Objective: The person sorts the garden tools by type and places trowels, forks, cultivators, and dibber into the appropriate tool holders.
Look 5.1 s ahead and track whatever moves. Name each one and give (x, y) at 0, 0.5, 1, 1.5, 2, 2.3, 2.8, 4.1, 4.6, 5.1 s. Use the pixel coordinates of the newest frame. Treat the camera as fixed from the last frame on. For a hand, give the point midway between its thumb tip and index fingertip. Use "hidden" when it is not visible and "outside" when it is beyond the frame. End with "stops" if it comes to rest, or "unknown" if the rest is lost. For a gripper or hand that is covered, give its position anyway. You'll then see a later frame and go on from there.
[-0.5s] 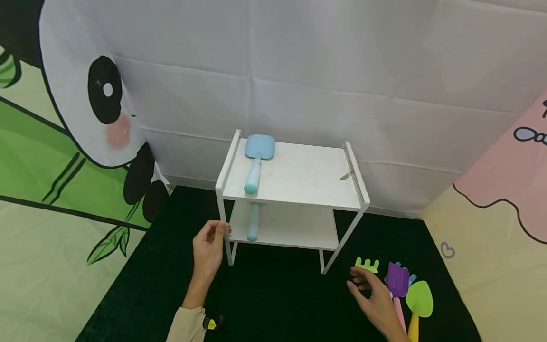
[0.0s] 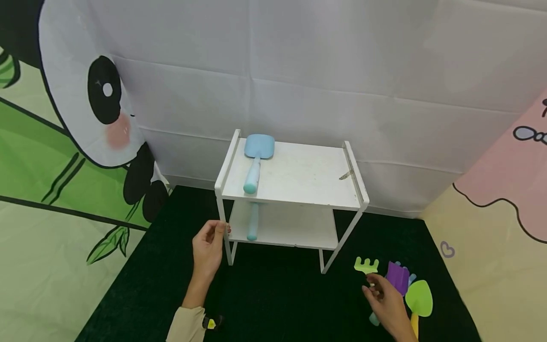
green hand rake with wooden handle: (372, 284) (377, 290) (372, 290) (370, 293) (368, 299) (366, 302) (366, 307) (351, 312) (337, 310) (324, 302)
right hand: (356, 279) (363, 286) (363, 292) (362, 293) (358, 298) (356, 302) (358, 305) (345, 303) (333, 296) (323, 287)

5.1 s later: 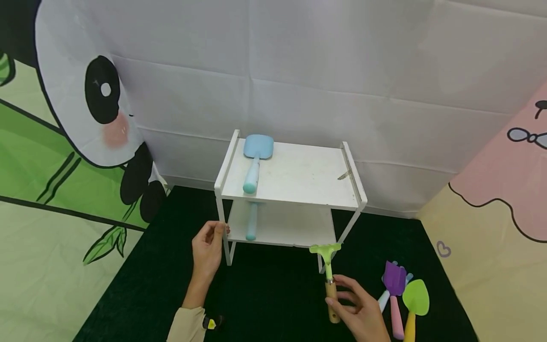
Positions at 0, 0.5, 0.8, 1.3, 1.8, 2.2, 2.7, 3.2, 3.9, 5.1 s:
green hand rake with wooden handle: (330, 281) (321, 271) (315, 261) (307, 249) (301, 237) (297, 229) (294, 218) (290, 213) (288, 211) (284, 211)
right hand: (321, 285) (313, 276) (308, 267) (300, 256) (293, 243) (290, 235) (286, 224) (283, 217) (279, 214) (278, 215)

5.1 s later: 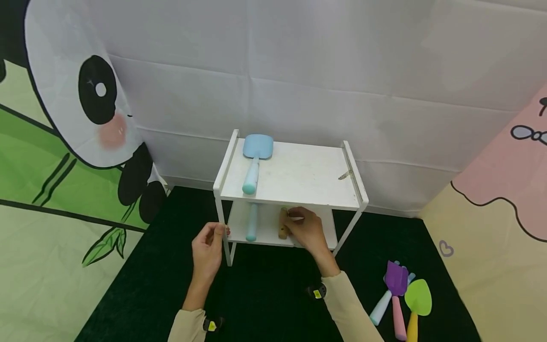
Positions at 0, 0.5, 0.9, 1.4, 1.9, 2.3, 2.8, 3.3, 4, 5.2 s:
right hand: (278, 215) (285, 220) (288, 225) (292, 232) (300, 240) (306, 248) (319, 255) (332, 263) (350, 272) (384, 298)

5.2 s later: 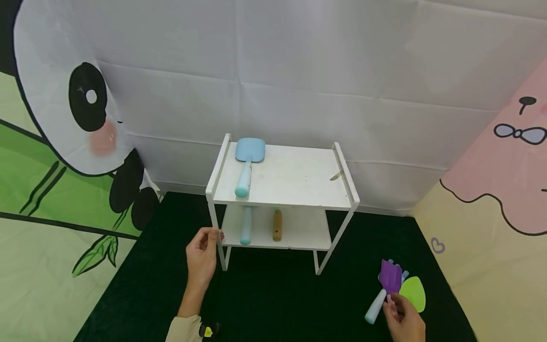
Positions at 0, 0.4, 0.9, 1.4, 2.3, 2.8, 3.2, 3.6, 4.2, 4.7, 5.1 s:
purple trowel with pink handle: (390, 295) (390, 296) (390, 296) (387, 295) (381, 295) (377, 291) (378, 287) (378, 284) (371, 281) (356, 271) (346, 261)

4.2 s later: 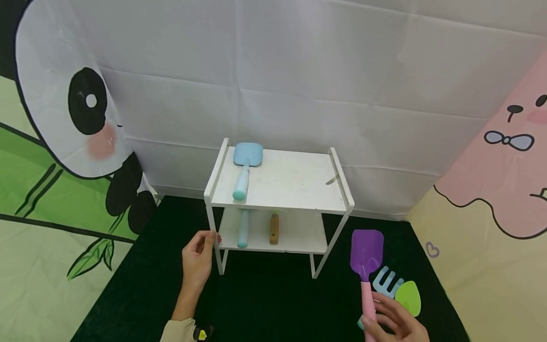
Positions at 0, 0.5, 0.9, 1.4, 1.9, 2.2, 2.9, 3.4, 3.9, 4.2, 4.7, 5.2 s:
purple trowel with pink handle: (366, 282) (351, 273) (341, 263) (331, 247) (318, 235) (309, 223) (299, 206) (298, 196) (294, 185) (293, 180) (287, 175) (283, 171)
right hand: (361, 297) (345, 292) (337, 284) (328, 269) (316, 257) (308, 246) (298, 227) (295, 214) (290, 199) (287, 192) (280, 183) (275, 180)

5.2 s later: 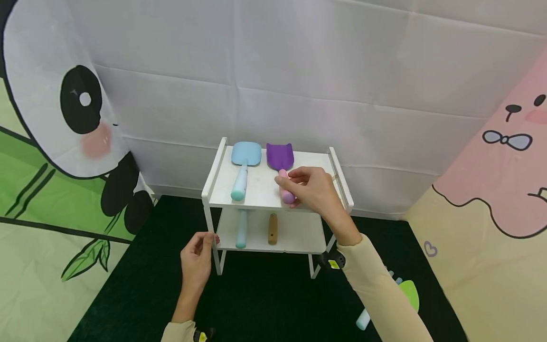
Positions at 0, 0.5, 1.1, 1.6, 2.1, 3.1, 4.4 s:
right hand: (274, 180) (274, 178) (284, 186) (294, 198) (304, 211) (323, 244) (348, 278)

